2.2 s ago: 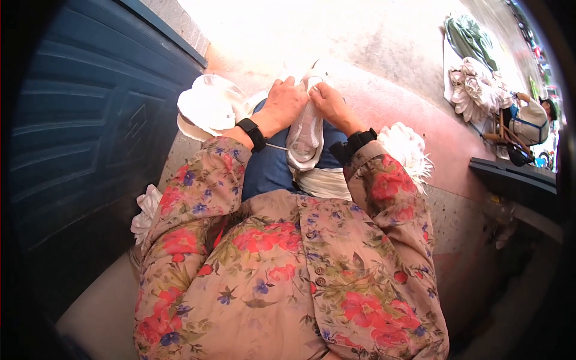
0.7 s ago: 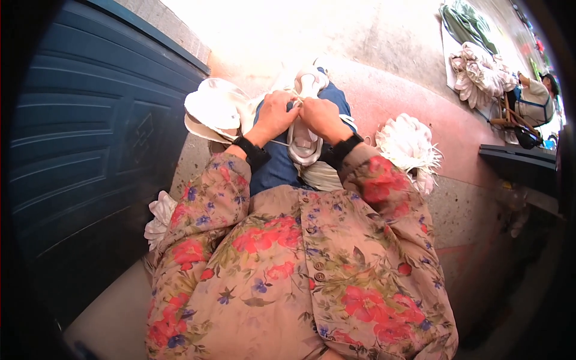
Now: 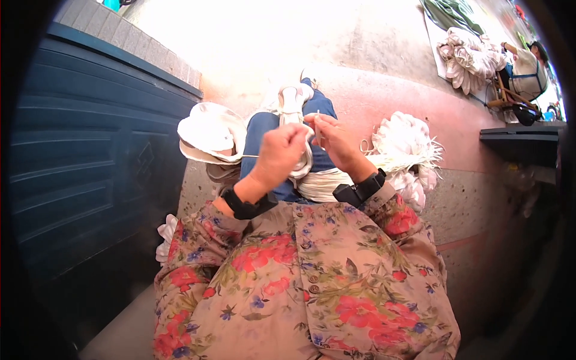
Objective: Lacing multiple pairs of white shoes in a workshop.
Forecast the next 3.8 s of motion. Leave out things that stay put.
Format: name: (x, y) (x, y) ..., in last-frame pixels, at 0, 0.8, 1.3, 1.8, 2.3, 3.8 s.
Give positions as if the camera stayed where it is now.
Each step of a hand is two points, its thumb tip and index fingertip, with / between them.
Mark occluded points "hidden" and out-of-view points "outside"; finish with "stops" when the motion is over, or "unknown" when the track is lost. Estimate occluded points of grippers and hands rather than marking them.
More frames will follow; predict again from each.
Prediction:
white sneaker: (292, 119) (292, 131) (290, 130) (293, 129) (289, 132) (292, 137)
flat white shoelace: (311, 129) (297, 126) (363, 80) (376, 80) (294, 124) (446, 89)
left hand: (306, 134)/(308, 134) (282, 117)/(281, 113) (284, 108)/(285, 106) (291, 109)/(290, 102) (282, 111)/(283, 104) (292, 115)/(291, 111)
right hand: (318, 116)/(307, 119) (308, 115)/(296, 119) (491, 48)/(482, 33) (468, 40)/(446, 18) (300, 149)/(302, 144) unknown

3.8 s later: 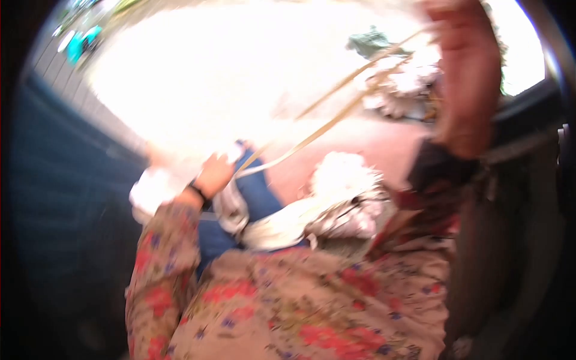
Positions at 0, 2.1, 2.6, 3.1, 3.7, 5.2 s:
flat white shoelace: (315, 130) hidden hidden (221, 177) stops
left hand: (226, 173)/(226, 170) (204, 176)/(206, 169) (217, 176)/(220, 165) (113, 133)/(114, 146) (169, 178)/(176, 179) (214, 177)/(210, 181)

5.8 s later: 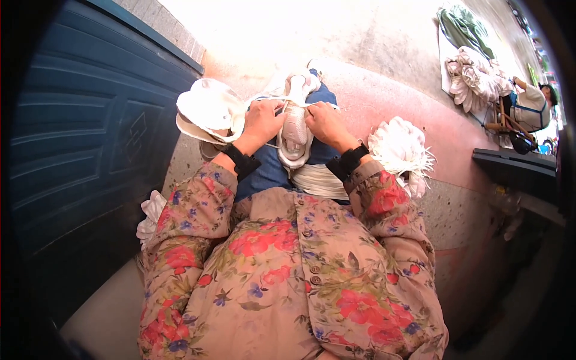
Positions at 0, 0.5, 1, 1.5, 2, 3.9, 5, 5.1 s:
flat white shoelace: (293, 102) (305, 104) (309, 102) (309, 95) (339, 111) (295, 99) (288, 106) (287, 106)
left hand: (284, 114)/(283, 108) (297, 110)/(294, 100) (298, 105)/(295, 101) (317, 79)/(313, 74) (289, 93)/(285, 86) (252, 65)/(258, 71) (271, 115)/(272, 119) (270, 115)/(271, 119)
right hand: (311, 116)/(310, 115) (310, 117)/(309, 114) (308, 118)/(305, 112) (323, 103)/(318, 101) (526, 134)/(521, 124) unknown

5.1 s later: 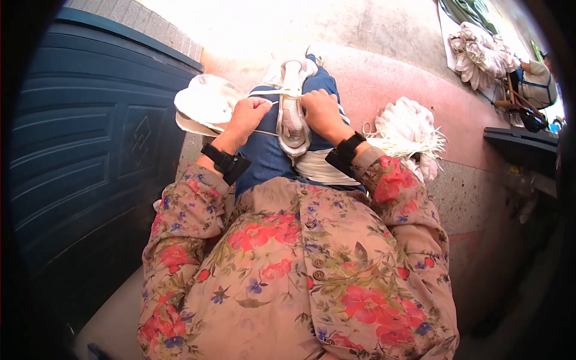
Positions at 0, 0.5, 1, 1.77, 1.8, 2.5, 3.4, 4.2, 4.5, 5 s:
flat white shoelace: (288, 94) (291, 94) (293, 94) (315, 77) (315, 76) (333, 101) (290, 95) (280, 98) stops
left hand: (271, 105)/(273, 109) (281, 99)/(278, 101) (281, 105)/(278, 104) (309, 74)/(307, 65) (311, 73)/(309, 64) (285, 105)/(284, 102) (278, 94)/(277, 91) (266, 98)/(266, 98) (264, 95)/(264, 96) (269, 94)/(270, 95)
right hand: (306, 106)/(307, 108) (305, 103)/(310, 105) (308, 108)/(312, 108) (306, 104)/(304, 104) (306, 104)/(304, 103) (499, 62)/(490, 48) (300, 105)/(303, 107) (290, 103)/(292, 103) (284, 104)/(287, 103) (282, 101)/(283, 96)

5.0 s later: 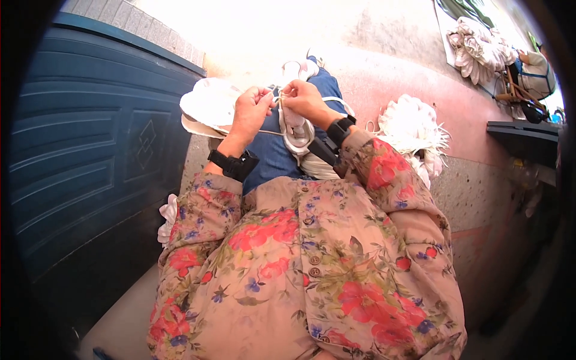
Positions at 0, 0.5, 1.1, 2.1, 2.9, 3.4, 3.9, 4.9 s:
flat white shoelace: (279, 96) (296, 93) (293, 94) (299, 94) (300, 94) (298, 98) (298, 102) (296, 103)
left hand: (272, 94)/(272, 95) (287, 89)/(285, 90) (282, 91)/(280, 93) (296, 100)/(294, 101) (297, 94)/(295, 97) (222, 75)/(225, 73) (196, 94)/(189, 86) (234, 113)/(233, 116)
right hand: (285, 101)/(286, 95) (301, 99)/(305, 93) (301, 104)/(304, 99) (305, 93)/(303, 95) (310, 101)/(313, 101) (380, 112)/(379, 109) (394, 123)/(394, 123) (352, 118)/(351, 106)

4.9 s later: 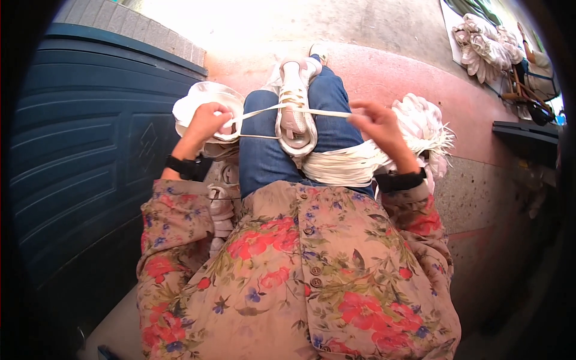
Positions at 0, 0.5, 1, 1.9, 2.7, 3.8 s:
flat white shoelace: (293, 103) (290, 105) (294, 103) (295, 100) (301, 101) (318, 104)
left hand: (231, 114)/(230, 118) (128, 64)/(141, 57) (257, 105)/(263, 106) (276, 110)/(274, 110) (281, 112)/(282, 112) (320, 94)/(324, 82)
right hand: (352, 120)/(351, 107) (490, 120)/(489, 108) (318, 126)/(314, 124) (314, 110)/(318, 110) (316, 109)/(322, 109) (317, 116)/(321, 114)

